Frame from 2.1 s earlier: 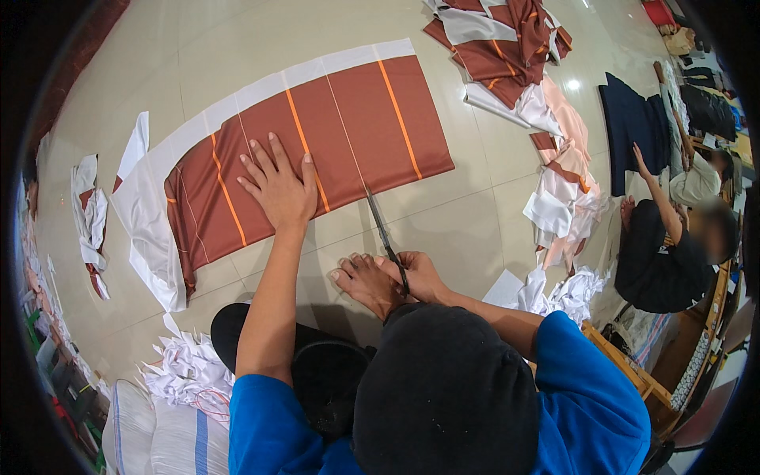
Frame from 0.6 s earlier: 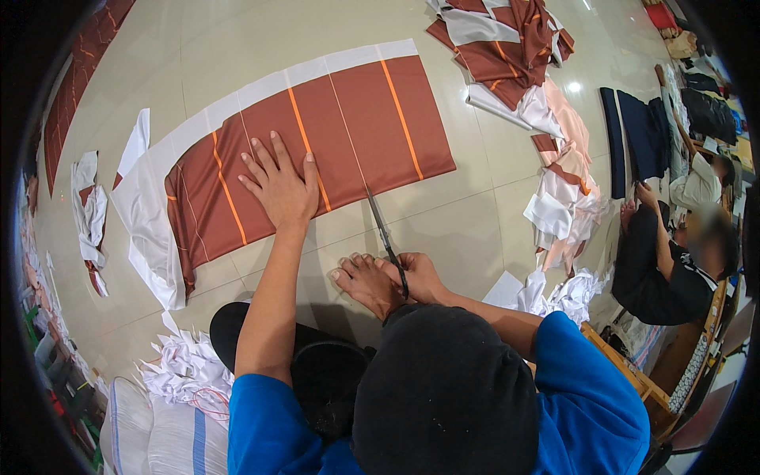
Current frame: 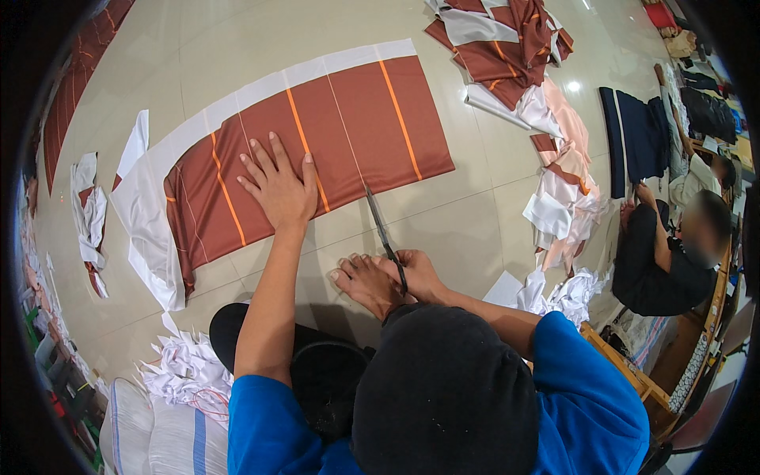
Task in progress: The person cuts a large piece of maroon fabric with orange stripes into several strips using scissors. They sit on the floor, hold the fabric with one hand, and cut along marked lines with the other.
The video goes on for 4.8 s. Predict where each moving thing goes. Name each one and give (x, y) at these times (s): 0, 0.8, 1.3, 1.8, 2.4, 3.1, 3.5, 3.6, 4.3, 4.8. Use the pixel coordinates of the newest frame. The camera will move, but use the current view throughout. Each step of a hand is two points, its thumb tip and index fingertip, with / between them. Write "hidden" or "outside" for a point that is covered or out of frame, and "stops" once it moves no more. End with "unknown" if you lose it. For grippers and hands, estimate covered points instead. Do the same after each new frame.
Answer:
black-handled tailor scissors: (382, 234) (379, 222) (377, 222) (378, 223) (376, 222) (375, 220) (374, 214) (375, 215) (373, 211) (370, 204)
right hand: (376, 259)/(388, 274) (376, 248)/(386, 263) (371, 246)/(382, 264) (371, 248)/(383, 265) (372, 251)/(383, 267) (371, 248)/(383, 265) (368, 240)/(382, 259) (368, 241)/(382, 260) (366, 238)/(379, 251) (365, 231)/(378, 244)

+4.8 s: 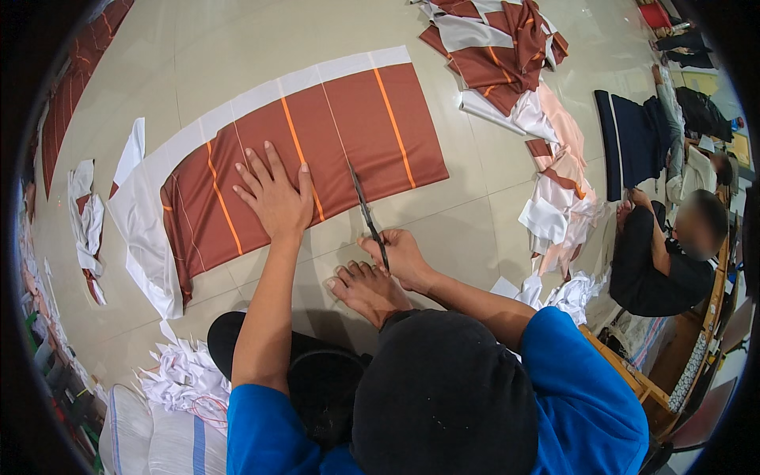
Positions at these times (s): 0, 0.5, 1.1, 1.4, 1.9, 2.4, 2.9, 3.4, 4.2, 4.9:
black-handled tailor scissors: (366, 213) (363, 207) (361, 201) (361, 197) (359, 192) (356, 184) (356, 183) (354, 175) (351, 170) (349, 161)
right hand: (360, 239)/(374, 252) (358, 236)/(372, 250) (356, 230)/(369, 243) (354, 225)/(369, 240) (352, 220)/(368, 236) (348, 210)/(364, 227) (348, 210)/(364, 225) (345, 201)/(363, 217) (341, 194)/(357, 207) (340, 189)/(357, 201)

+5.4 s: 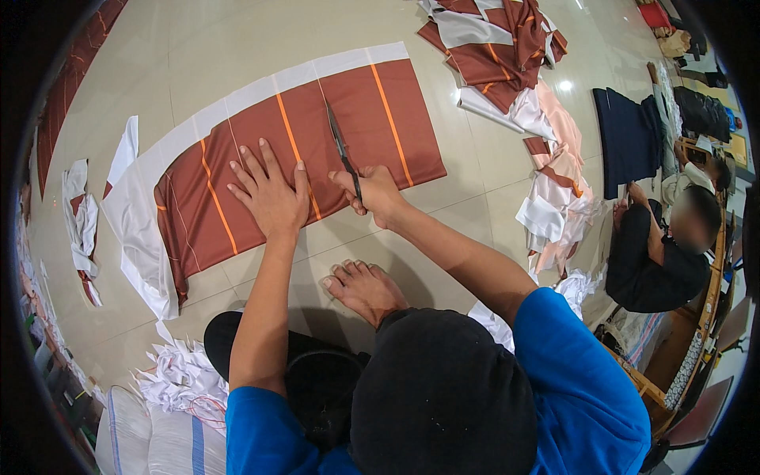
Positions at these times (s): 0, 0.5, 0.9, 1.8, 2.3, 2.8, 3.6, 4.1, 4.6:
black-handled tailor scissors: (342, 148) (341, 146) (339, 139) (336, 131) (335, 131) (334, 123) (331, 116) (331, 115) (329, 107)
right hand: (331, 176)/(348, 186) (330, 175)/(347, 185) (329, 166)/(344, 176) (327, 157)/(342, 168) (326, 158)/(342, 167) (324, 147)/(338, 158) (321, 140)/(330, 151) (321, 139)/(332, 149) (319, 130)/(326, 142)

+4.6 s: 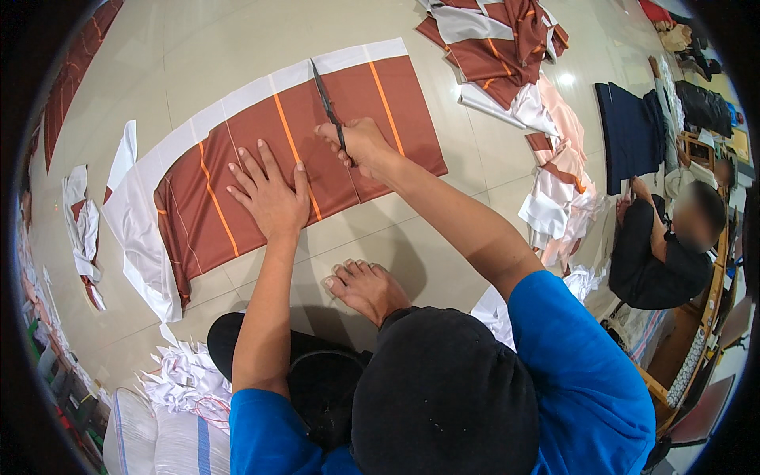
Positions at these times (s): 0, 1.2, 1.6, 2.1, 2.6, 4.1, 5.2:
black-handled tailor scissors: (327, 106) (325, 97) (393, 87) (522, 21) (318, 116) (416, 114) (411, 80)
large maroon striped fabric with white border: (230, 183) (230, 183) (230, 183) (230, 183) (226, 179) (280, 163) (291, 161)
maroon fabric strip with one orange stripe: (384, 115) (384, 115) (380, 120) (481, 43) (529, 40) stops
right hand: (318, 130)/(325, 141) (316, 122)/(329, 129) (398, 117)/(414, 107) (504, 23)/(515, 26) (335, 135)/(347, 113) (427, 130)/(441, 111) (436, 83)/(434, 75)

